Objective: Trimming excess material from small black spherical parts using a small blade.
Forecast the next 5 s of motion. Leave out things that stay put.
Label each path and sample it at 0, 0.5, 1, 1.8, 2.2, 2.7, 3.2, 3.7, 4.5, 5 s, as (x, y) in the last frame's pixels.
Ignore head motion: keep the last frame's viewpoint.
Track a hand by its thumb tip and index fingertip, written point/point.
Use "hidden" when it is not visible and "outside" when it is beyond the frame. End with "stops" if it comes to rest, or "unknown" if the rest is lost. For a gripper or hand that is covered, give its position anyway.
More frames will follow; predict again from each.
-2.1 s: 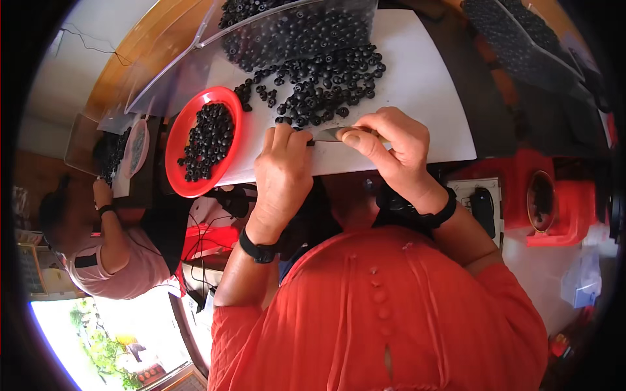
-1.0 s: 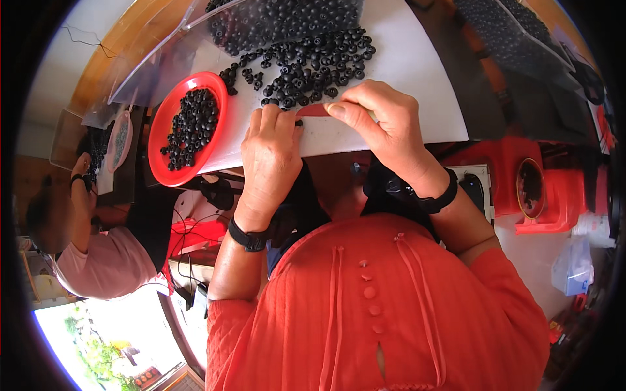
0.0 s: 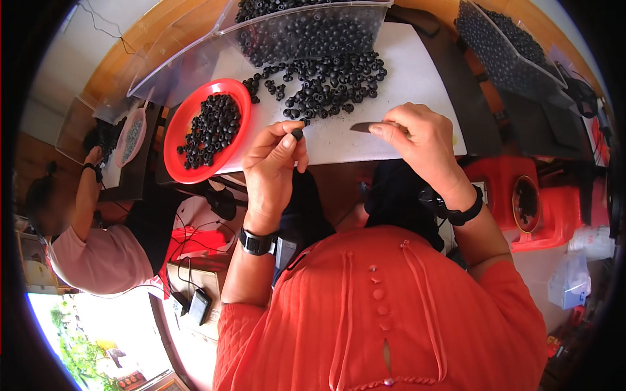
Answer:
small knife: (368, 127) (323, 119) (320, 124) (320, 129) (319, 131) (330, 124) (338, 122) (335, 127) (332, 125) (324, 125)
left hand: (288, 135)/(295, 126) (297, 131)/(305, 117) (296, 132)/(305, 117) (304, 138)/(311, 117) (304, 140)/(310, 120) (291, 142)/(295, 122) (254, 125)/(252, 117) (297, 141)/(297, 129) (287, 131)/(291, 122) (297, 134)/(301, 122)
right hand: (375, 128)/(390, 129) (333, 118)/(349, 124) (328, 121)/(354, 129) (327, 128)/(354, 133) (326, 132)/(353, 133) (338, 123)/(355, 126) (348, 122)/(363, 124) (343, 126)/(359, 125) (341, 124)/(357, 124) (334, 123)/(349, 128)

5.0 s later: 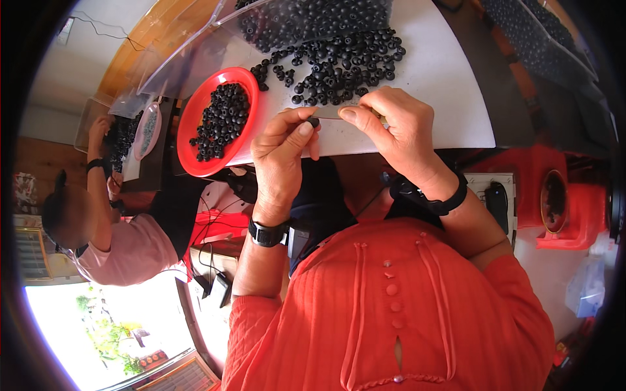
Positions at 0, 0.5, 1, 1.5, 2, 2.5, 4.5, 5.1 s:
small knife: (334, 113) (333, 115) (334, 114) (334, 115) (334, 116) (334, 116) (348, 109) (334, 112)
small black bead: hidden hidden hidden hidden hidden hidden (308, 106) (315, 120)
left hand: (306, 124)/(310, 110) (306, 121)/(310, 103) (309, 124)/(314, 105) (309, 126)/(315, 105) (309, 127)/(317, 104) (310, 128)/(318, 106) (300, 112)/(307, 100) (310, 123)/(312, 107)
right hand: (344, 111)/(362, 115) (345, 112)/(360, 118) (343, 111)/(359, 116) (345, 110)/(360, 116) (343, 113)/(362, 117) (342, 116)/(368, 122) (361, 107)/(373, 109) (344, 108)/(362, 114)

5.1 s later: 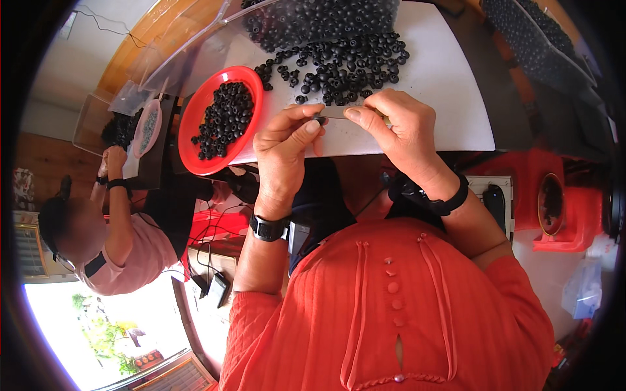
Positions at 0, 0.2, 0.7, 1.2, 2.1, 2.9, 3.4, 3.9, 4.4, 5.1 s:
small black bead: (301, 100) (301, 100) (301, 100) (301, 100) (301, 100) (301, 98) (304, 114) (305, 110) (320, 119) (317, 121)
left hand: (315, 123)/(316, 107) (316, 124)/(319, 106) (316, 126)/(321, 105) (316, 124)/(322, 105) (316, 125)/(322, 106) (299, 102)/(291, 99) (299, 127)/(297, 112) (302, 115)/(304, 106) (312, 120)/(318, 105) (312, 124)/(320, 104)

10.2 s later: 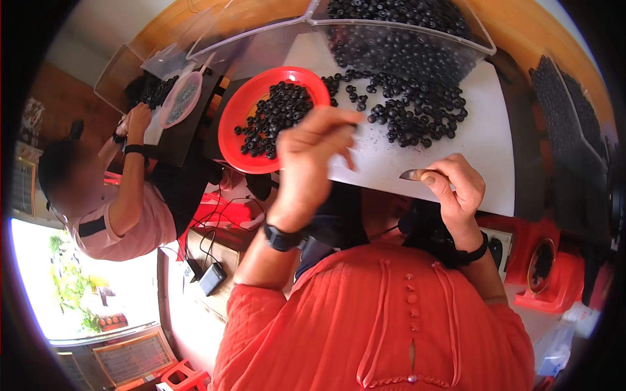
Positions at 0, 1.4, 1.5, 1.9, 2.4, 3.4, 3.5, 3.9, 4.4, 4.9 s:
small knife: (416, 175) (425, 170) (424, 170) (418, 168) (412, 170) (402, 166) (401, 166) (399, 165) (398, 167) (400, 157)
small black bead: hidden (356, 143) (355, 142) (358, 156) (359, 155) (360, 155) (358, 158) (365, 166) (367, 170) (380, 161)
left hand: (344, 131)/(356, 116) (350, 151)/(353, 135) (351, 149)/(355, 134) (349, 162)/(361, 147) (352, 162)/(359, 148) (353, 160)/(361, 151) (353, 163)/(358, 153) (359, 166)/(361, 158) (359, 174)/(366, 165) (374, 165)/(379, 156)
right hand: (420, 172)/(431, 169) (434, 171)/(437, 166) (434, 170)/(437, 166) (430, 168)/(434, 165) (423, 170)/(428, 167) (412, 169)/(423, 167) (411, 169)/(423, 168) (409, 169)/(423, 166) (407, 169)/(421, 166) (408, 162)/(421, 162)

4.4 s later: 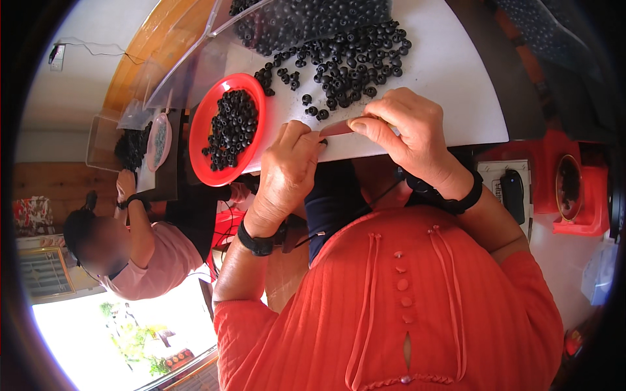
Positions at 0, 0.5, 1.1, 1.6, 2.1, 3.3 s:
small knife: (342, 127) (343, 116) (364, 98) (355, 109) (354, 111) (364, 119)
small black bead: (324, 142) (328, 128) (333, 114) (335, 117) (336, 119) hidden
left hand: (318, 148)/(320, 137) (324, 135)/(326, 124) (326, 117)/(337, 103) (328, 119)/(339, 98) (329, 120)/(342, 101) (310, 125)/(309, 113)
right hand: (354, 126)/(369, 118) (353, 118)/(368, 113) (374, 100)/(382, 99) (362, 104)/(396, 114) (361, 107)/(397, 116) (371, 112)/(395, 116)

